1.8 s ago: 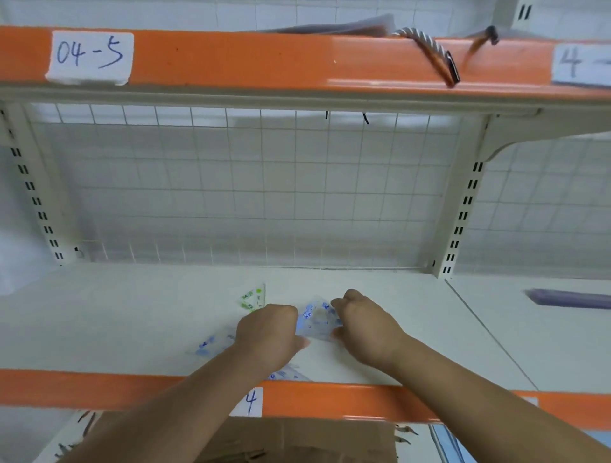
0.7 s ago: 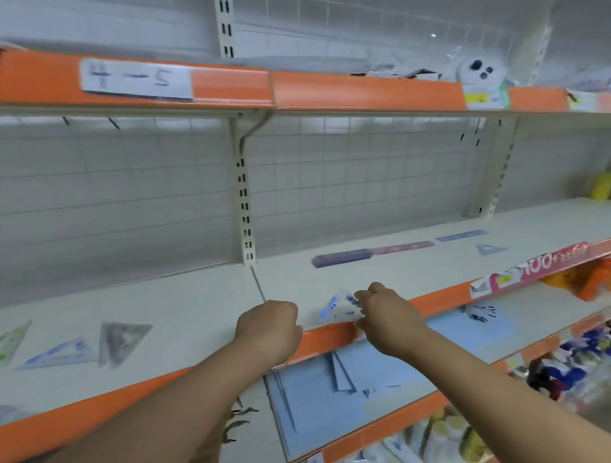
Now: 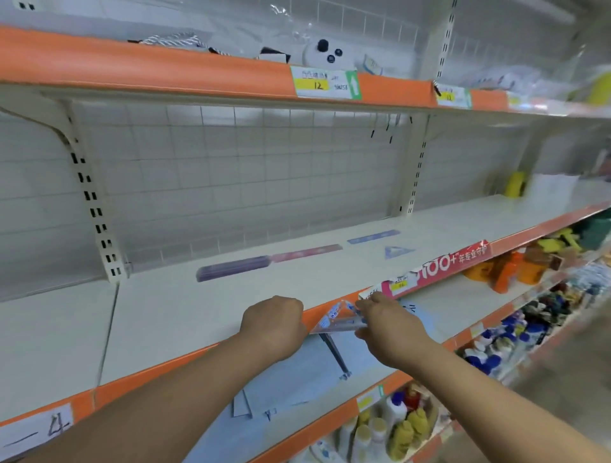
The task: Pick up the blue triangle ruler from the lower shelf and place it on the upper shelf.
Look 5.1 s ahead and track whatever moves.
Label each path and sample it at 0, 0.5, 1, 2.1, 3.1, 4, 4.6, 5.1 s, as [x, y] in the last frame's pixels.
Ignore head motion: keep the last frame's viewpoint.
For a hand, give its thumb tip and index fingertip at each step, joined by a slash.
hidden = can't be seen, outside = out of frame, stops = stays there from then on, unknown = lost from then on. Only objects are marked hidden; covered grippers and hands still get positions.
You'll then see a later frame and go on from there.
blue triangle ruler: [339, 318] [385, 266] [388, 249] [389, 254] hidden hidden hidden hidden
left hand: [295, 317]/[293, 317] [354, 258]/[350, 260] [365, 244]/[361, 248] [370, 238]/[363, 242] [358, 245]/[350, 250] [119, 384]/[97, 400] outside outside
right hand: [357, 324]/[356, 307] [399, 272]/[398, 263] [401, 251]/[398, 244] [401, 251]/[398, 249] [375, 247]/[371, 246] [172, 362]/[171, 353] outside outside

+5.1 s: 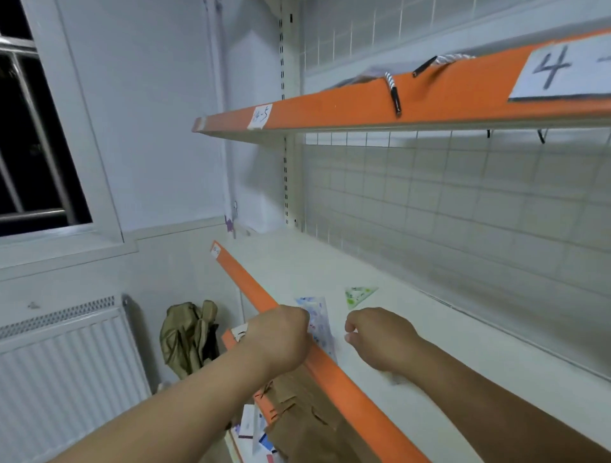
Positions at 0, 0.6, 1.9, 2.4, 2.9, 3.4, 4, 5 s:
blue triangle ruler: [373, 330] [373, 330] [373, 330] [374, 311] [381, 308] [399, 321] [464, 385] hidden
left hand: [301, 326]/[301, 332] [349, 316]/[345, 314] [362, 315]/[364, 307] [363, 321]/[369, 302] [371, 312]/[365, 305] [377, 326]/[378, 316] [431, 373]/[429, 372] unknown
right hand: [347, 327]/[351, 328] [393, 327]/[396, 328] [380, 333]/[391, 333] [398, 320]/[383, 313] [382, 319]/[397, 309] [409, 334]/[425, 325] [484, 418]/[519, 397] unknown

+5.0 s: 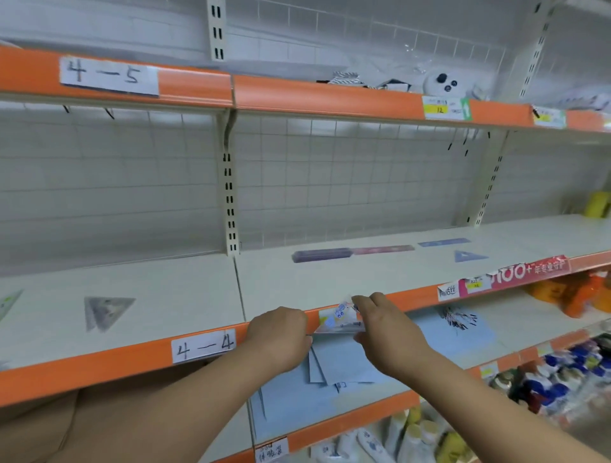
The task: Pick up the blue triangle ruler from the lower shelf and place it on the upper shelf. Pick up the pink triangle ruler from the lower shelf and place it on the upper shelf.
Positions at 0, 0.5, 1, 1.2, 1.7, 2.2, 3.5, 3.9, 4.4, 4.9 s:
blue triangle ruler: [340, 318] [403, 278] [432, 259] [437, 254] [460, 247] [460, 257] [468, 256] stops
left hand: [308, 329]/[298, 331] [357, 277]/[359, 279] [394, 257]/[394, 264] [404, 255]/[401, 261] [435, 248]/[429, 253] [438, 249]/[430, 253] [407, 258]/[399, 262] [343, 287]/[332, 291] [208, 356]/[198, 375] outside
right hand: [356, 326]/[352, 293] [417, 285]/[410, 256] [441, 263]/[435, 244] [446, 258]/[438, 240] [469, 248]/[459, 239] [471, 258]/[463, 252] [426, 255]/[415, 251] [369, 274]/[360, 268] [257, 321]/[249, 317] [62, 340]/[61, 331]

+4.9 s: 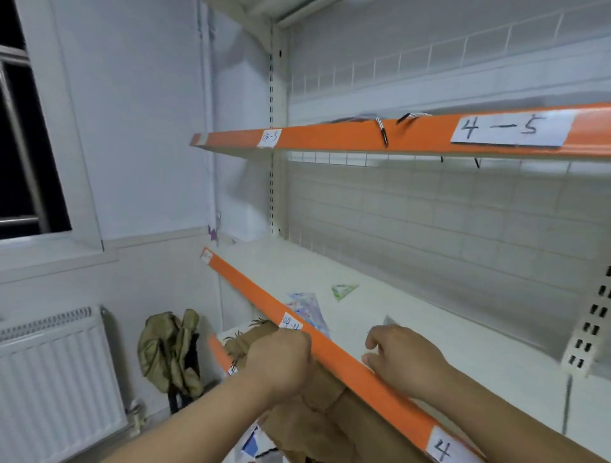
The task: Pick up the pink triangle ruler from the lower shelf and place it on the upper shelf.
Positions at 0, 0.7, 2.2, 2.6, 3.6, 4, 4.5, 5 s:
blue triangle ruler: [307, 310] [307, 310] [336, 288] [346, 296] [440, 380] outside hidden hidden
left hand: [303, 347]/[295, 360] [294, 284]/[293, 288] [328, 291]/[327, 283] [316, 289]/[325, 287] [402, 347]/[409, 353] outside outside outside
right hand: [359, 346]/[362, 338] [324, 304]/[330, 305] [334, 294]/[342, 289] [349, 300]/[359, 293] [446, 389]/[464, 380] outside unknown

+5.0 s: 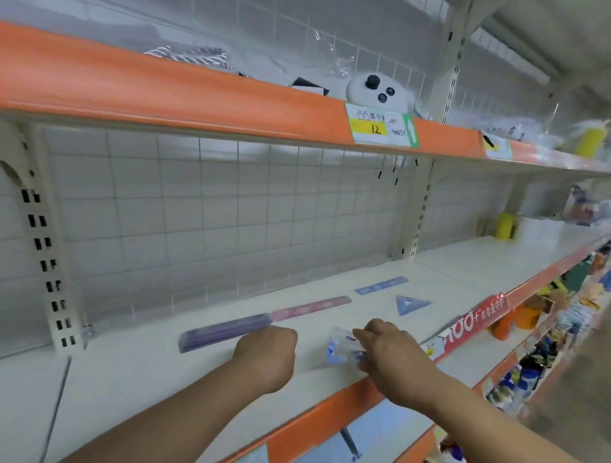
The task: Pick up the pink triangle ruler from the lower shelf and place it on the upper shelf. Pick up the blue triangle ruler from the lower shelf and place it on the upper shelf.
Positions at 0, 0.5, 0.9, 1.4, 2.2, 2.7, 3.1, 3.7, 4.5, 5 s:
blue triangle ruler: [344, 348] [325, 334] [335, 326] [337, 332] hidden hidden hidden hidden hidden hidden
left hand: [288, 345]/[287, 344] [285, 336]/[278, 337] [300, 322]/[292, 325] [308, 329]/[299, 333] [258, 371]/[241, 369] outside unknown
right hand: [356, 350]/[348, 328] [336, 332]/[327, 319] [345, 320]/[330, 310] [348, 332]/[337, 324] [296, 367]/[271, 351] outside unknown

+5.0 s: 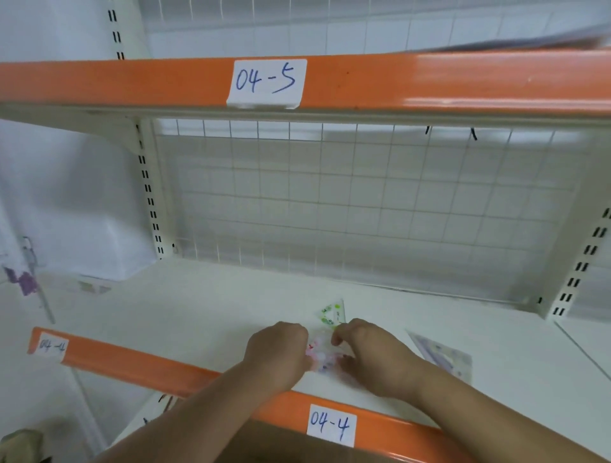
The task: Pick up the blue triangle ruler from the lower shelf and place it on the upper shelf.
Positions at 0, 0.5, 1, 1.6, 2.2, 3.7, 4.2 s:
pink triangle ruler: [324, 351] [365, 348] [494, 381] outside outside [568, 406] outside
left hand: [313, 352]/[298, 348] [346, 351]/[340, 338] [429, 362]/[442, 363] [564, 406]/[555, 409] [549, 416]/[531, 415] [515, 403]/[502, 411] outside/[605, 446]
right hand: [335, 352]/[328, 335] [387, 351]/[375, 333] [526, 400]/[506, 371] outside outside outside/[575, 391] outside

